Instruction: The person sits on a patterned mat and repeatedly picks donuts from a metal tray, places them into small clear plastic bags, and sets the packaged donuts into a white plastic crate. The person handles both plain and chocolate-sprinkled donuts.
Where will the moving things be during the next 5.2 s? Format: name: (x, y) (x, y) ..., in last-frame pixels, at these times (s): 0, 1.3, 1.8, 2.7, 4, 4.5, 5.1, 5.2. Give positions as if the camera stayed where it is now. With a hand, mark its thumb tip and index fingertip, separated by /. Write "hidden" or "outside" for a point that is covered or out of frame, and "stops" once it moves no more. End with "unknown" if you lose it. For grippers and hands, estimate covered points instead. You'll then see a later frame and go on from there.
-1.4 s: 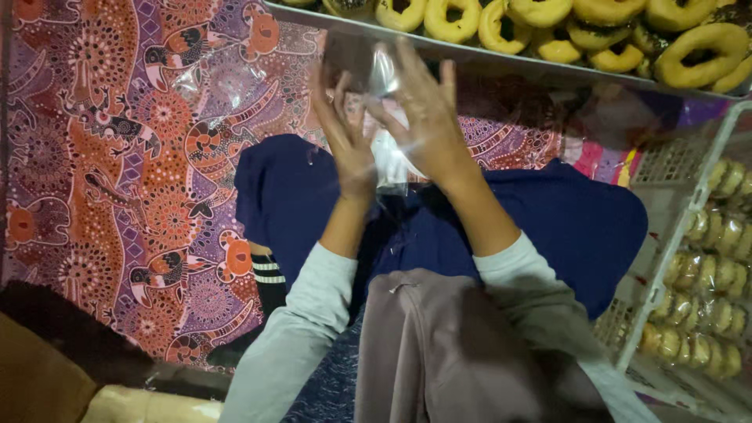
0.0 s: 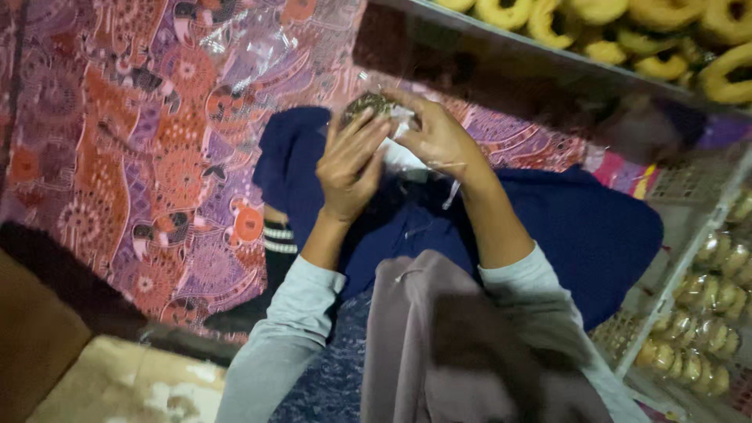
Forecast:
chocolate-sprinkled donut: (368, 116) (347, 193) (331, 179) (323, 196) (394, 157) hidden hidden hidden
small clear plastic bag: (378, 122) (342, 188) (333, 174) (322, 189) (394, 156) hidden hidden hidden
left hand: (386, 147)/(382, 125) (300, 188)/(282, 171) (290, 180)/(298, 181) (281, 169)/(289, 176) (366, 168)/(365, 170) (411, 120)/(410, 120) (403, 109)/(405, 111) (403, 109)/(405, 111)
right hand: (385, 131)/(382, 96) (354, 195)/(350, 166) (362, 153)/(351, 160) (345, 174)/(341, 167) (417, 137)/(416, 134) (472, 108)/(479, 97) (453, 106)/(453, 107) (454, 104)/(457, 96)

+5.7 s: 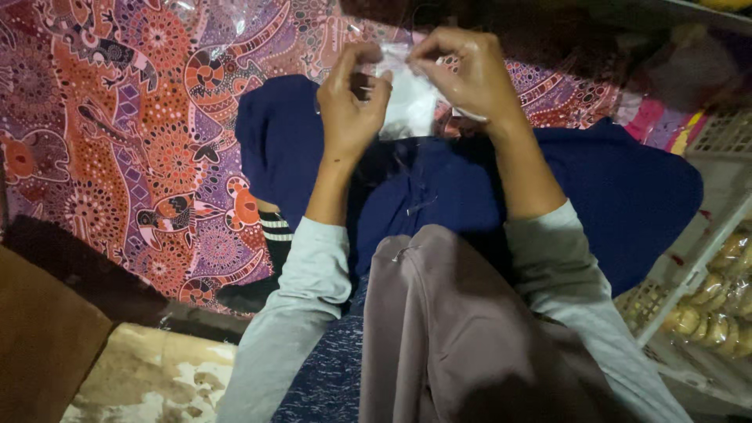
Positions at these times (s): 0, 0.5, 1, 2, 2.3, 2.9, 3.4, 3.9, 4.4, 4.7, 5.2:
chocolate-sprinkled donut: hidden hidden outside outside outside outside (303, 139) (300, 182) (292, 112) (302, 134) (277, 108)
small clear plastic bag: (399, 73) (407, 55) (394, 58) outside outside outside (296, 125) (298, 176) (293, 111) (299, 125) (281, 101)
left hand: (382, 72)/(374, 58) (389, 74)/(389, 63) (369, 36)/(365, 32) outside outside (374, 6)/outside (279, 114)/(292, 104) (295, 139)/(296, 128) (265, 120)/(254, 109) (279, 106)/(288, 100) (263, 113)/(271, 115)
right hand: (417, 69)/(420, 60) (469, 48)/(459, 31) (404, 54)/(400, 36) outside outside outside (319, 114)/(320, 103) (305, 129)/(284, 108) (330, 101)/(322, 83) (330, 88)/(317, 88) (331, 79)/(323, 82)

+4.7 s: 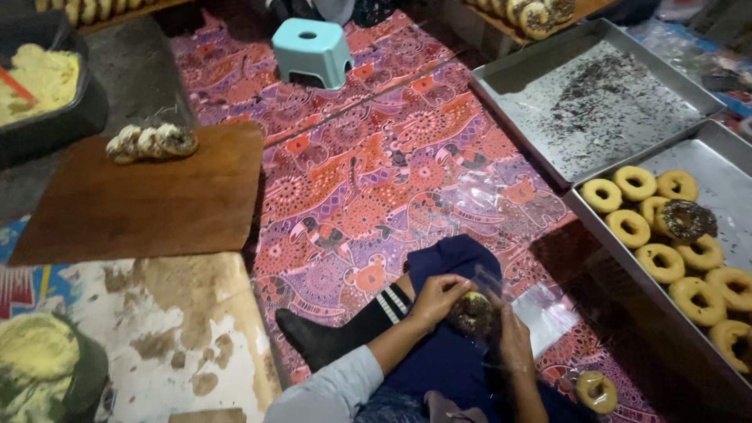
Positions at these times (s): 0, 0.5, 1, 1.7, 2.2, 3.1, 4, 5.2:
chocolate-sprinkled donut: (472, 313) (493, 287) (582, 339) (666, 353) stops
chocolate-sprinkled donut: (680, 221) (680, 221) (680, 221) (680, 221) (680, 221) (680, 221) (587, 241) (502, 288)
small clear plastic bag: (476, 307) (501, 284) (589, 337) (664, 354) stops
small clear plastic bag: hidden hidden hidden (567, 332) (591, 295) (557, 223) (575, 232) (501, 284)
left hand: (470, 285)/(475, 287) (463, 280)/(464, 286) (513, 336)/(512, 335) (565, 316)/(564, 314) (581, 283)/(583, 279) (551, 218)/(555, 203) (537, 212)/(560, 204) (494, 268)/(500, 269)
right hand: (506, 306)/(490, 297) (523, 306)/(512, 301) (553, 354)/(561, 346) (583, 329)/(597, 318) (612, 314)/(614, 302) (673, 237)/(751, 232) (575, 258)/(618, 243) (512, 287)/(515, 285)

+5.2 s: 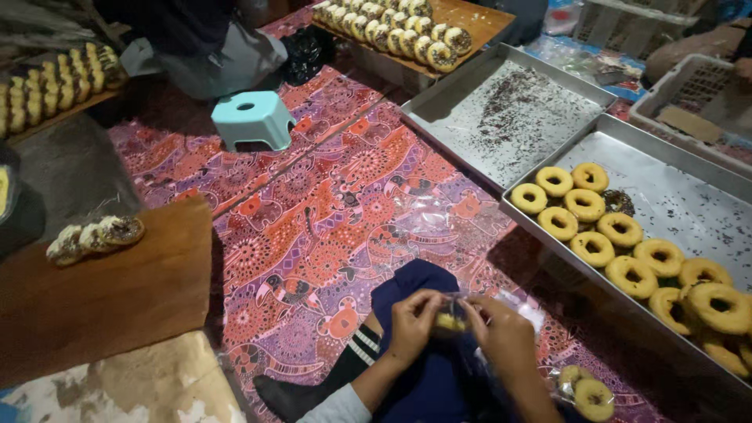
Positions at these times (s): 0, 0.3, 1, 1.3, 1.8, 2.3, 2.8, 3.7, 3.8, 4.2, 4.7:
chocolate-sprinkled donut: (573, 381) (573, 381) (573, 381) (573, 381) (573, 381) (573, 381) (573, 381) (573, 381) (573, 381) (618, 421) hidden
chocolate-sprinkled donut: (593, 399) (593, 399) (593, 399) (593, 399) (593, 399) (593, 399) (593, 399) (593, 399) (593, 399) outside hidden
chocolate-sprinkled donut: (448, 318) (440, 332) (428, 324) (444, 361) (454, 378) (456, 376) (438, 362) (487, 352) (537, 385) outside outside
small clear plastic bag: (570, 381) (570, 381) (570, 381) (570, 381) (570, 381) (570, 381) (570, 381) (570, 381) (570, 381) (615, 419) hidden
small clear plastic bag: (591, 399) (591, 399) (591, 399) (591, 399) (591, 399) (591, 399) (591, 399) (591, 399) (591, 399) outside hidden
small clear plastic bag: (450, 314) (440, 328) (435, 319) (443, 359) (453, 375) (455, 366) (437, 358) (479, 354) (534, 386) outside outside
left hand: (439, 299)/(446, 299) (435, 310)/(441, 306) (436, 313)/(430, 297) (424, 327)/(422, 313) (432, 344)/(439, 345) (438, 355)/(436, 355) (419, 329)/(419, 329) (464, 358)/(457, 365) (513, 373)/(504, 373) (574, 400)/(568, 405) outside
right hand: (460, 315)/(465, 312) (447, 328)/(443, 305) (458, 337)/(453, 327) (453, 365)/(454, 345) (481, 354)/(460, 345) (483, 333)/(472, 334) (460, 350)/(457, 349) (504, 382)/(516, 375) (547, 392)/(548, 384) outside outside

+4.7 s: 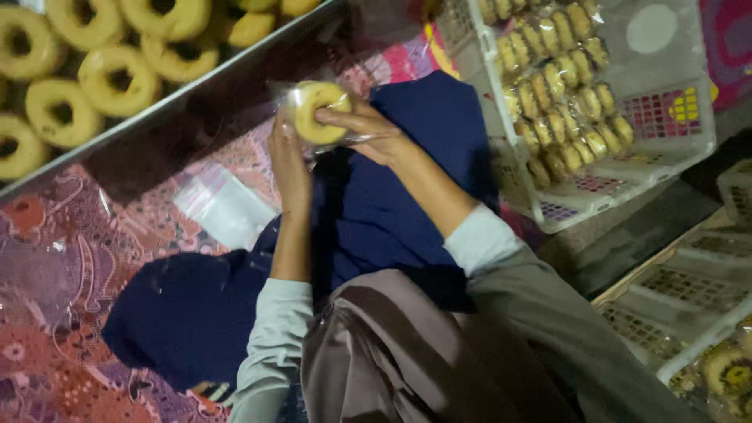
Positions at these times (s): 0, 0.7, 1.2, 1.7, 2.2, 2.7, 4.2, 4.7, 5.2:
left hand: (286, 132)/(288, 118) (369, 108)/(394, 108) (443, 38)/(445, 32) (443, 52)/(443, 21) (488, 71)/(486, 63) (482, 61)/(478, 67) (62, 208)/(47, 208) (37, 241)/outside (266, 146)/(211, 114)
right hand: (325, 119)/(315, 99) (459, 114)/(483, 53) (487, 98)/(491, 76) (528, 51)/(519, 22) (530, 94)/(530, 66) (521, 91)/(522, 61) (504, 60)/(510, 46) outside (403, 52)/(397, 11)

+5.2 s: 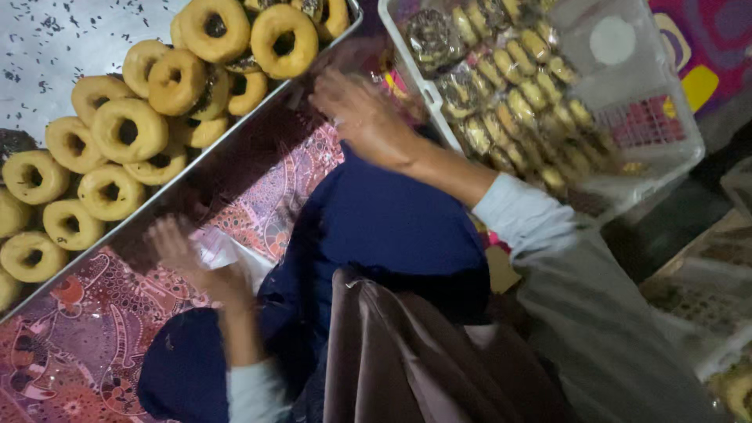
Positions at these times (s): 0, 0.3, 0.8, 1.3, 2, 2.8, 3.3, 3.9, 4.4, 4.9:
small clear plastic bag: hidden hidden hidden hidden hidden (180, 307) (153, 308) (147, 334) (196, 344) (172, 285)
left hand: (239, 245)/(184, 235) (321, 163)/(312, 140) (218, 277)/(212, 272) (185, 279)/(178, 272) (248, 286)/(242, 279) (187, 308)/(145, 316) (146, 323)/(139, 326) (136, 328)/(124, 332) (175, 363)/(173, 361) (161, 308)/(156, 308)
right hand: (340, 138)/(324, 108) (433, 36)/(431, 30) (527, 26)/(519, 18) (416, 55)/(415, 58) (281, 206)/(264, 193) (199, 282)/(194, 276) (138, 354)/(106, 336) (155, 327)/(141, 321) (244, 211)/(243, 200) (172, 277)/(149, 258)

